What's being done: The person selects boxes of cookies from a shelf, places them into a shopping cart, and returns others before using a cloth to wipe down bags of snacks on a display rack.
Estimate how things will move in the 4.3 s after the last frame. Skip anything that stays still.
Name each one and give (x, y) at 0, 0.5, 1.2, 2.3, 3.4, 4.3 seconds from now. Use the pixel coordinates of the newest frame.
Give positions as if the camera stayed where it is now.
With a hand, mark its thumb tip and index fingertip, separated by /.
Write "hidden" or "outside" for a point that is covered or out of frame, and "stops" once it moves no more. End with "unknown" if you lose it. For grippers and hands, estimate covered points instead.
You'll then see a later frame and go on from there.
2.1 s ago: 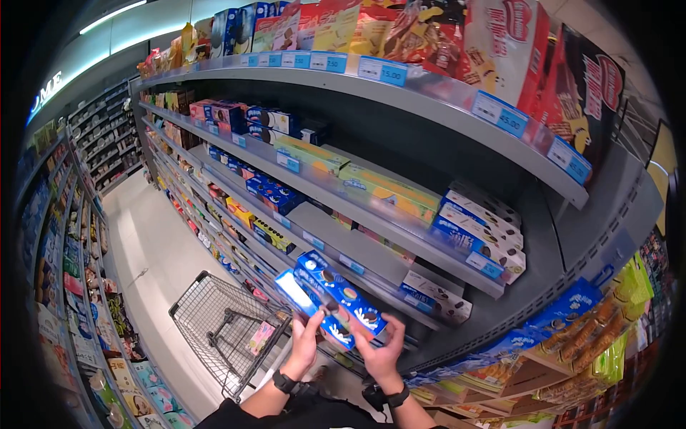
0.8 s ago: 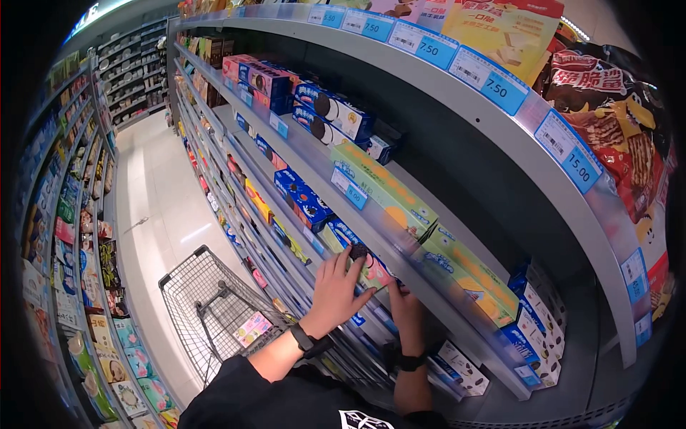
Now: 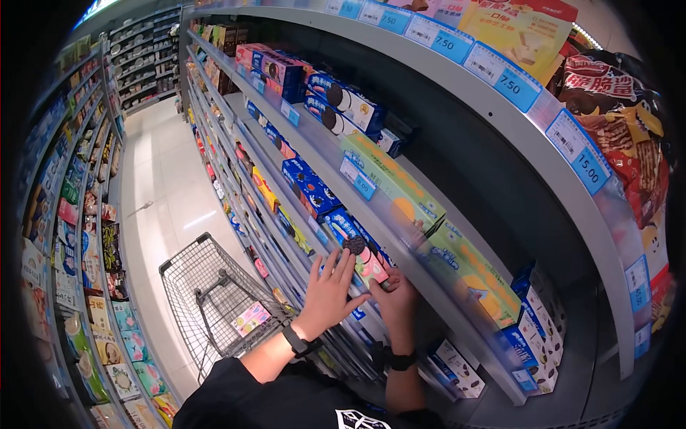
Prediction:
metal shopping cart: (218, 300) (218, 300) (218, 300) (228, 310) (228, 316) (230, 334)
left hand: (369, 295)/(352, 256) (367, 291)/(347, 250) (372, 281)/(358, 245) (245, 427)/(236, 407) (141, 355)/(142, 339) (144, 377)/(152, 363)
right hand: (372, 281)/(386, 274) (379, 285)/(385, 279) (376, 283)/(391, 258) (316, 418)/(316, 411) (241, 381)/(250, 371) outside

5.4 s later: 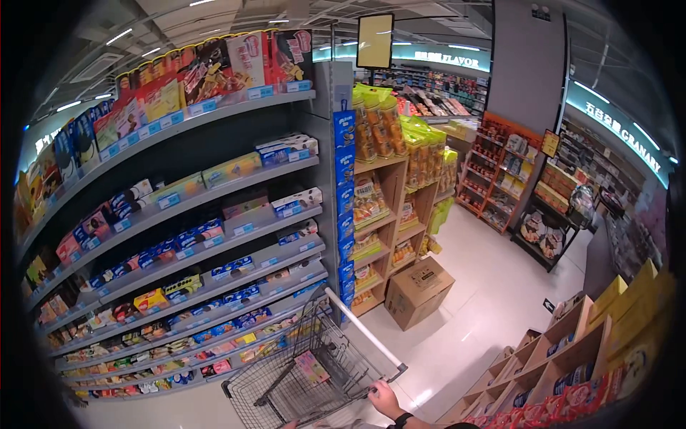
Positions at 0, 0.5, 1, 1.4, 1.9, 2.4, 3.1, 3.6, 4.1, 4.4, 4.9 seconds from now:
pale pink blossom Oreo box: (308, 369) (308, 369) (308, 369) (308, 369) (308, 369) (308, 369) (308, 366) (248, 385) (209, 385) (199, 336) (229, 331)
pink and green Oreo box: (316, 365) (316, 365) (316, 365) (316, 365) (316, 365) (316, 365) (317, 353) (310, 350) (328, 321) (265, 302) (243, 307)
metal shopping cart: (305, 370) (329, 363) (319, 359) (319, 359) (314, 351) (314, 361) stops
left hand: outside/(296, 421) (291, 407)/(288, 395) (275, 405)/(272, 396) (291, 406)/(286, 399) (304, 373)/(303, 374) (319, 364)/(316, 359) (313, 363)/(318, 366) (256, 390)/(253, 394) (212, 389)/(216, 388) (200, 346)/(202, 340) (239, 338)/(232, 326)
right hand: (368, 393)/(370, 385) (353, 402)/(354, 396) (363, 394)/(368, 393) (353, 375)/(353, 375) (335, 365)/(331, 369) (325, 372)/(327, 368) (314, 360)/(318, 364) (320, 354)/(328, 350) (342, 337)/(353, 327) (283, 322)/(295, 305) (260, 330)/(275, 312)

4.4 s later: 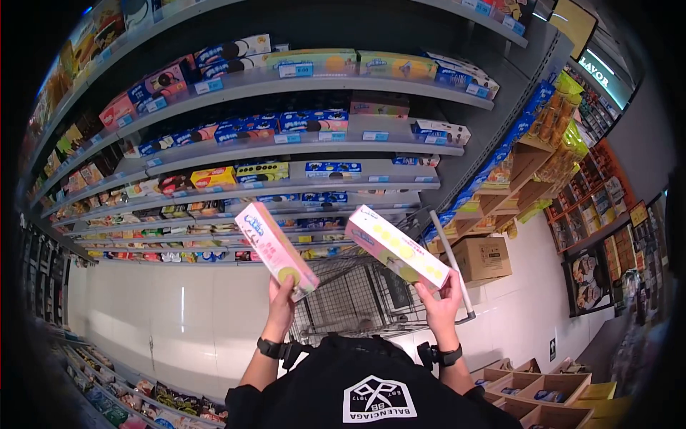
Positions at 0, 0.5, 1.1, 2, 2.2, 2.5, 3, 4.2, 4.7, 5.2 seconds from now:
pale pink blossom Oreo box: (277, 250) (332, 265) (335, 268) (351, 274) (353, 273) (363, 275) (350, 285) (366, 290) (378, 319) (389, 364)
pink and green Oreo box: (398, 250) (378, 253) (378, 267) (392, 277) (393, 278) (403, 281) (413, 280) (341, 308) (349, 334) (364, 378)
left hand: (287, 276)/(287, 263) (364, 295)/(349, 268) (379, 307)/(365, 277) (392, 312)/(374, 284) (393, 311)/(378, 284) (390, 314)/(376, 285) (369, 313)/(362, 289) (339, 324)/(353, 307) (346, 358)/(366, 336) (373, 401)/(377, 381)
right hand: (416, 286)/(436, 271) (401, 297)/(422, 278) (397, 325)/(410, 285) (433, 315)/(415, 299) (433, 317)/(418, 299) (425, 330)/(424, 296) (433, 323)/(434, 298) (382, 345)/(380, 329) (384, 372)/(395, 352) (398, 420)/(406, 398)

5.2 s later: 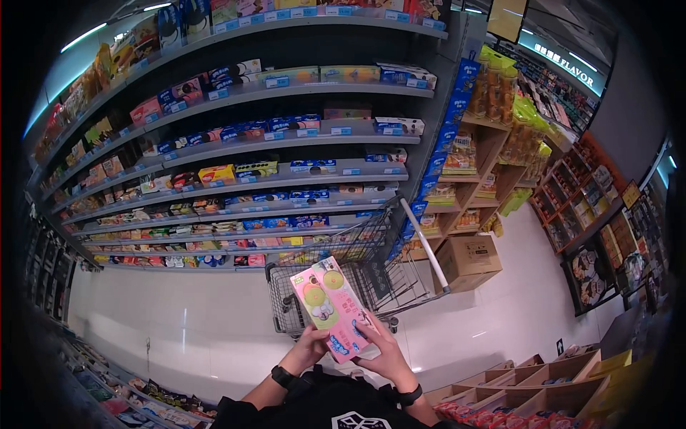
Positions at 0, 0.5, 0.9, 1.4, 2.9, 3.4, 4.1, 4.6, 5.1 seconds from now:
pale pink blossom Oreo box: (345, 300) (328, 324) (314, 325) (243, 315) (163, 276) (179, 232) (192, 200) (195, 198) (206, 197)
pink and green Oreo box: (320, 312) (315, 347) (300, 350) (232, 334) (162, 258) (181, 211) (195, 181) (199, 180) (211, 180)
left hand: (326, 332)/(334, 318) (322, 362)/(322, 341) (314, 368)/(306, 342) (240, 350)/(237, 331) (137, 257)/(140, 248) (162, 208)/(165, 204) (181, 181)/(186, 170) (185, 179)/(192, 167) (196, 177)/(205, 166)
right hand: (354, 360)/(357, 325) (347, 395)/(347, 356) (334, 398)/(332, 357) (248, 374)/(249, 330) (184, 255)/(179, 267) (207, 214)/(196, 221) (211, 185)/(211, 190) (214, 185)/(215, 190) (227, 192)/(231, 194)

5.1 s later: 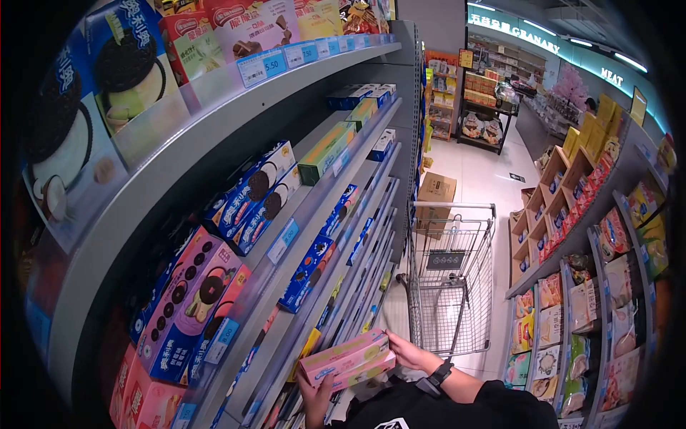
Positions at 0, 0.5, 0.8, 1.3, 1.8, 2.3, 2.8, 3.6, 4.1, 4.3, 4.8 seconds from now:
pale pink blossom Oreo box: (357, 373) (388, 336) (391, 285) (380, 267) (382, 257) (386, 222) (378, 161) (362, 173) stops
pink and green Oreo box: (344, 355) (365, 307) (383, 253) (377, 154) (367, 157) hidden hidden hidden hidden hidden hidden
left hand: (330, 377)/(304, 360) (361, 329)/(334, 321) (379, 278)/(350, 266) (380, 249)/(362, 240) (377, 237)/(369, 229) (377, 212)/(366, 207) (378, 233)/(372, 229) (392, 241)/(386, 240) (390, 266)/(388, 261) (396, 278)/(395, 272) (429, 293)/(429, 285)
right hand: (387, 332)/(372, 335) (399, 282)/(380, 293) (407, 230)/(393, 233) (393, 141)/(397, 143) (386, 146)/(383, 143) (408, 194)/(399, 196) (396, 137)/(397, 138) (403, 190)/(405, 186) (444, 305)/(447, 304) (455, 330)/(458, 330) (480, 345)/(481, 344)

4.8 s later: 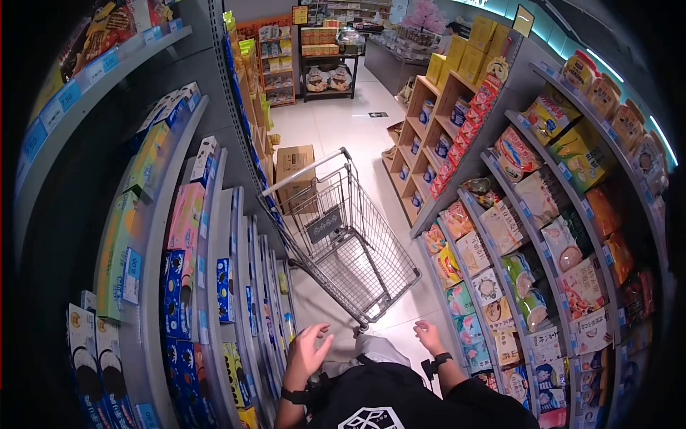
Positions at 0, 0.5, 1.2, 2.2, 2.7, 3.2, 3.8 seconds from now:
metal shopping cart: (343, 247) (339, 246) (349, 269) (390, 259) (389, 225) (379, 190) (371, 147)
left hand: (331, 337)/(327, 326) (358, 309)/(348, 308) (348, 309)/(337, 307) (366, 290)/(360, 286) (363, 261)/(358, 257) (350, 222)/(346, 218) (345, 184)/(342, 182)
right hand: (414, 327)/(414, 324) (412, 262)/(420, 251) (412, 283)/(415, 285) (430, 299)/(436, 297) (425, 268)/(429, 266) (409, 230)/(413, 231) (400, 196)/(403, 197)

